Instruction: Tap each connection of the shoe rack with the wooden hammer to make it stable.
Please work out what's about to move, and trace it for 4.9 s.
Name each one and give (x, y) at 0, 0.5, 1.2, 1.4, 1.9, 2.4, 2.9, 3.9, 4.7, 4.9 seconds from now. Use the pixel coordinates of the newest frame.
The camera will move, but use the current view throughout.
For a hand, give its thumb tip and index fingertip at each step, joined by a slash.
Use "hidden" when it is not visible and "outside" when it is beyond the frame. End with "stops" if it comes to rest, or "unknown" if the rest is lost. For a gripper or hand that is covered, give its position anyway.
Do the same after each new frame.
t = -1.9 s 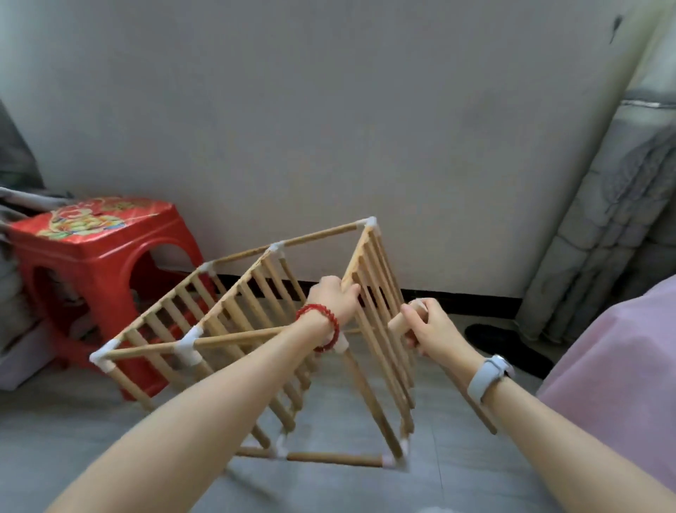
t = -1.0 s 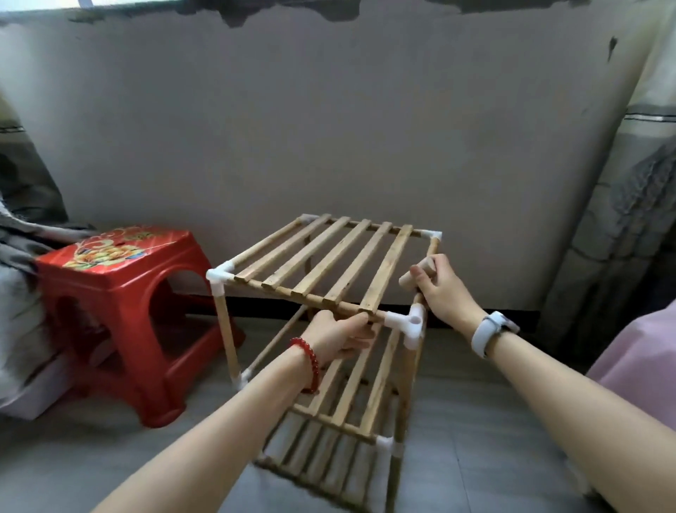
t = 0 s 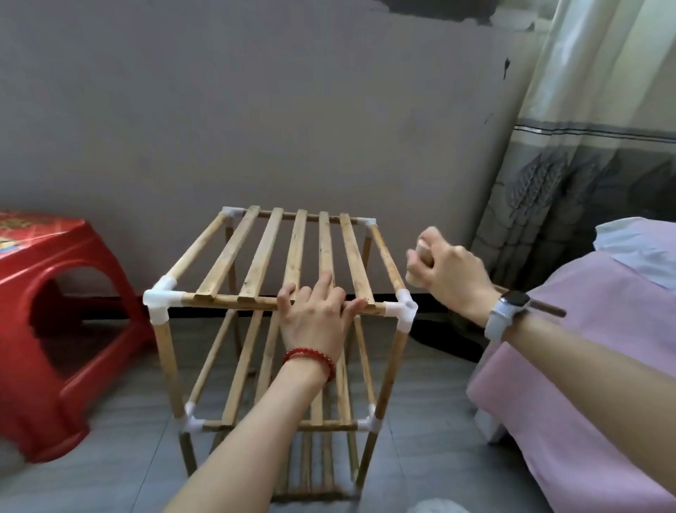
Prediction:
wooden slatted shoe rack: (290, 344) (290, 343) (289, 355) (298, 346) (331, 340) (330, 345) (320, 344) (322, 339) (346, 337) (349, 337)
small wooden hammer: (425, 262) (414, 283) (326, 291) (374, 271) (451, 259) (442, 283) (415, 275) (429, 264) (488, 225) (546, 176)
left hand: (358, 297)/(339, 306) (355, 299)/(340, 296) (200, 297)/(192, 294) (261, 343)/(259, 308) (412, 309)/(402, 301) (377, 309)/(379, 295) (373, 306)/(379, 283) (361, 348)/(369, 304) (416, 309)/(418, 263) (412, 309)/(420, 261)
right hand: (408, 249)/(423, 249) (398, 268)/(411, 271) (308, 291)/(319, 280) (359, 264)/(371, 260) (438, 247)/(448, 244) (427, 276)/(436, 268) (405, 258)/(412, 248) (418, 255)/(429, 249) (470, 211)/(481, 207) (539, 162)/(546, 166)

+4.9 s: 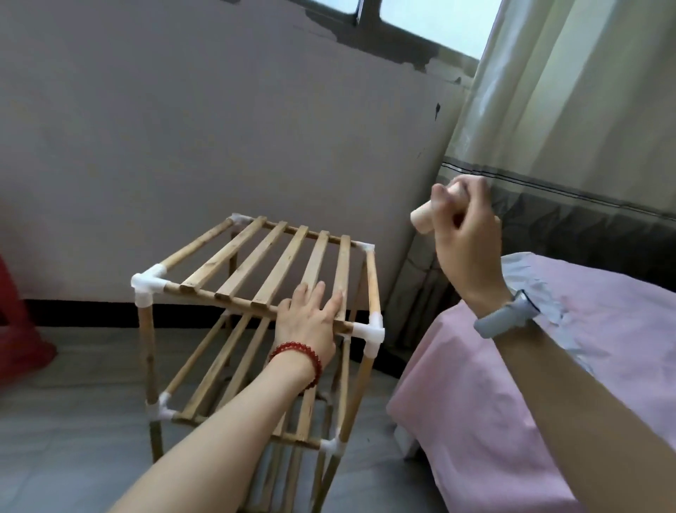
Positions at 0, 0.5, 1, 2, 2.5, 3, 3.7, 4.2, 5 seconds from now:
wooden slatted shoe rack: (261, 351) (263, 354) (266, 352) (220, 356) (215, 351) (217, 356) (215, 356) (215, 357) (234, 338)
small wooden hammer: (439, 207) (389, 301) (260, 293) (261, 207) (231, 298) (244, 219) (251, 249) (249, 351) (264, 276)
left hand: (328, 324)/(339, 278) (323, 330)/(334, 282) (180, 299)/(178, 282) (231, 346)/(225, 290) (226, 345)/(222, 295) (231, 349)/(223, 295) (218, 333)/(221, 288) (209, 326)/(216, 305) (194, 240)/(189, 245)
right hand: (433, 194)/(442, 199) (374, 296)/(386, 293) (241, 296)/(258, 291) (244, 182)/(266, 183) (203, 290)/(219, 279) (229, 196)/(246, 197) (232, 230)/(250, 228) (221, 348)/(239, 337) (247, 270)/(239, 261)

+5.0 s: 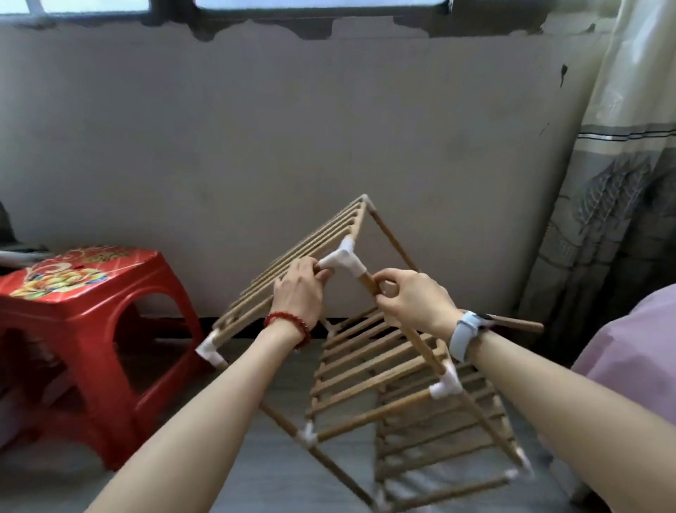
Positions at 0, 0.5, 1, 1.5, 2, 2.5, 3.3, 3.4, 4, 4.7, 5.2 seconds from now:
wooden slatted shoe rack: (370, 360) (375, 396) (385, 403) (379, 396) (374, 395) (372, 390) (380, 392) (371, 388) (318, 364) (346, 369) (342, 371)
small wooden hammer: (391, 296) (334, 405) (338, 426) (300, 377) (306, 441) (279, 407) (352, 408) (343, 385) (382, 311) (438, 302) (447, 283)
left hand: (324, 267)/(319, 272) (278, 442)/(277, 437) (301, 480)/(287, 467) (296, 481)/(282, 420) (298, 483)/(284, 420) (294, 483)/(277, 416) (292, 456)/(294, 444) (272, 421)/(276, 421) (329, 290)/(332, 277) (430, 346)/(412, 331) (421, 337)/(414, 326)
right hand: (374, 292)/(365, 283) (318, 408)/(320, 397) (322, 428)/(330, 425) (281, 369)/(301, 357) (289, 446)/(303, 431) (260, 415)/(273, 399) (339, 387)/(345, 398) (334, 362)/(337, 375) (382, 279)/(380, 296) (421, 293)/(430, 291) (431, 259)/(443, 262)

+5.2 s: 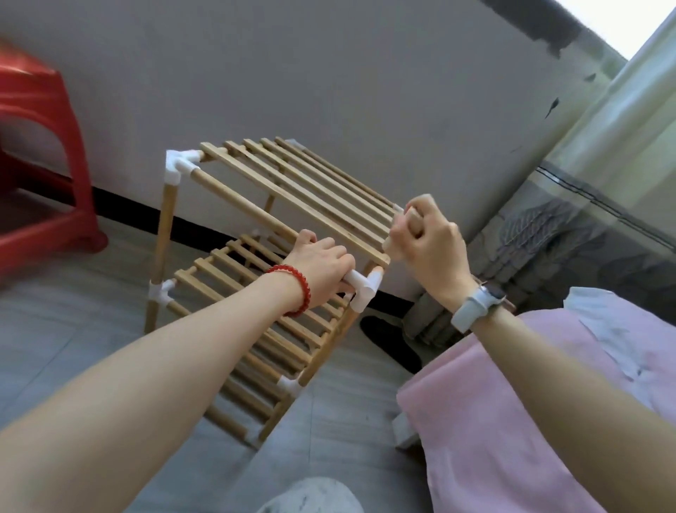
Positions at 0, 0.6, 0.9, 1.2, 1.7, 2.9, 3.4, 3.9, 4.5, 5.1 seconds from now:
wooden slatted shoe rack: (262, 286) (267, 288) (286, 283) (307, 281) (270, 314) (252, 315) (244, 314) (240, 318) (224, 329) (242, 318)
small wooden hammer: (407, 231) (393, 308) (354, 334) (350, 244) (222, 322) (323, 284) (389, 315) (409, 332) (380, 337) (392, 258)
left hand: (354, 278)/(350, 267) (359, 284)/(360, 268) (381, 254)/(376, 243) (320, 167)/(307, 169) (121, 333)/(129, 339) (218, 330)/(201, 357) (228, 311)/(217, 322) (315, 339)/(305, 347) (275, 368)/(255, 386) (286, 265)/(287, 240)
right hand: (403, 202)/(413, 209) (385, 285)/(393, 291) (344, 318)/(346, 311) (338, 229)/(334, 219) (191, 316)/(193, 310) (310, 279)/(320, 287) (382, 305)/(392, 313) (409, 322)/(415, 333) (375, 323)/(380, 332) (385, 255)/(393, 261)

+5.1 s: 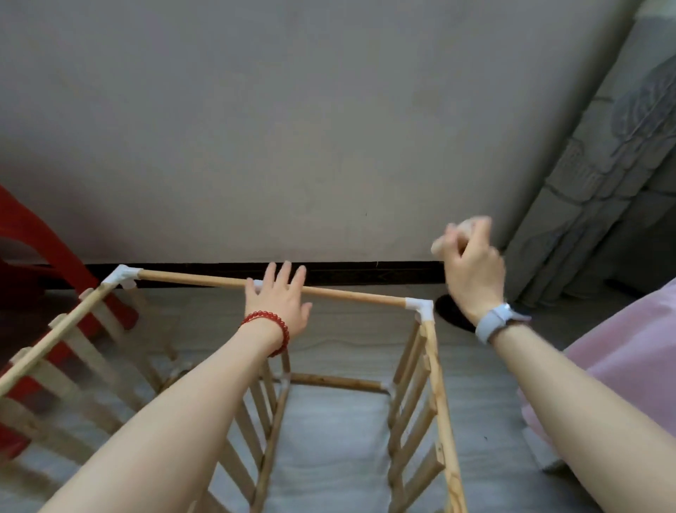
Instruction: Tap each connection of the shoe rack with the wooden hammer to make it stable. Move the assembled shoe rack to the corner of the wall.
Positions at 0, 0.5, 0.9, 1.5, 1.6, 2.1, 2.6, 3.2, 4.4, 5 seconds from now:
wooden slatted shoe rack: (269, 397) (253, 370) (257, 360) (215, 358) (211, 360) (198, 346) (103, 340) (103, 340) (190, 400) (224, 436)
small wooden hammer: (454, 239) (344, 237) (274, 226) (128, 243) (129, 243) (109, 237) (36, 188) outside outside outside
left hand: (306, 298)/(297, 262) (227, 272)/(228, 250) (124, 287)/(103, 257) (111, 294)/(103, 289) (110, 295)/(104, 293) (107, 285)/(100, 283) outside outside outside (125, 373)/(123, 337)
right hand: (442, 239)/(457, 242) (324, 232)/(341, 233) (243, 235)/(263, 232) (85, 230)/(111, 225) (89, 236)/(112, 235) (61, 215)/(80, 227) (6, 154)/(1, 160) outside (26, 306)/(27, 295) (292, 351)/(301, 330)

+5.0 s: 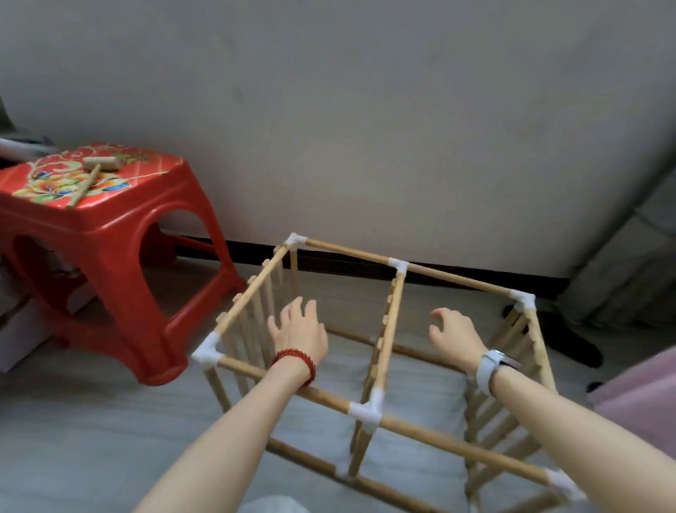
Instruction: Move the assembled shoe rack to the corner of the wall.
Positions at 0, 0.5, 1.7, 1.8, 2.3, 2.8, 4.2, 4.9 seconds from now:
wooden slatted shoe rack: (375, 376) (379, 366) (436, 305) (432, 296) (427, 277) (465, 326) hidden hidden
left hand: (317, 319)/(310, 294) (390, 327)/(389, 303) (369, 195)/(351, 192) (378, 192)/(353, 182) (384, 199)/(356, 179) (398, 279)/(322, 223) unknown
right hand: (433, 322)/(433, 309) (534, 343)/(534, 357) (506, 231)/(495, 232) (519, 212)/(520, 198) (483, 211)/(529, 184) (550, 281)/(629, 252) unknown

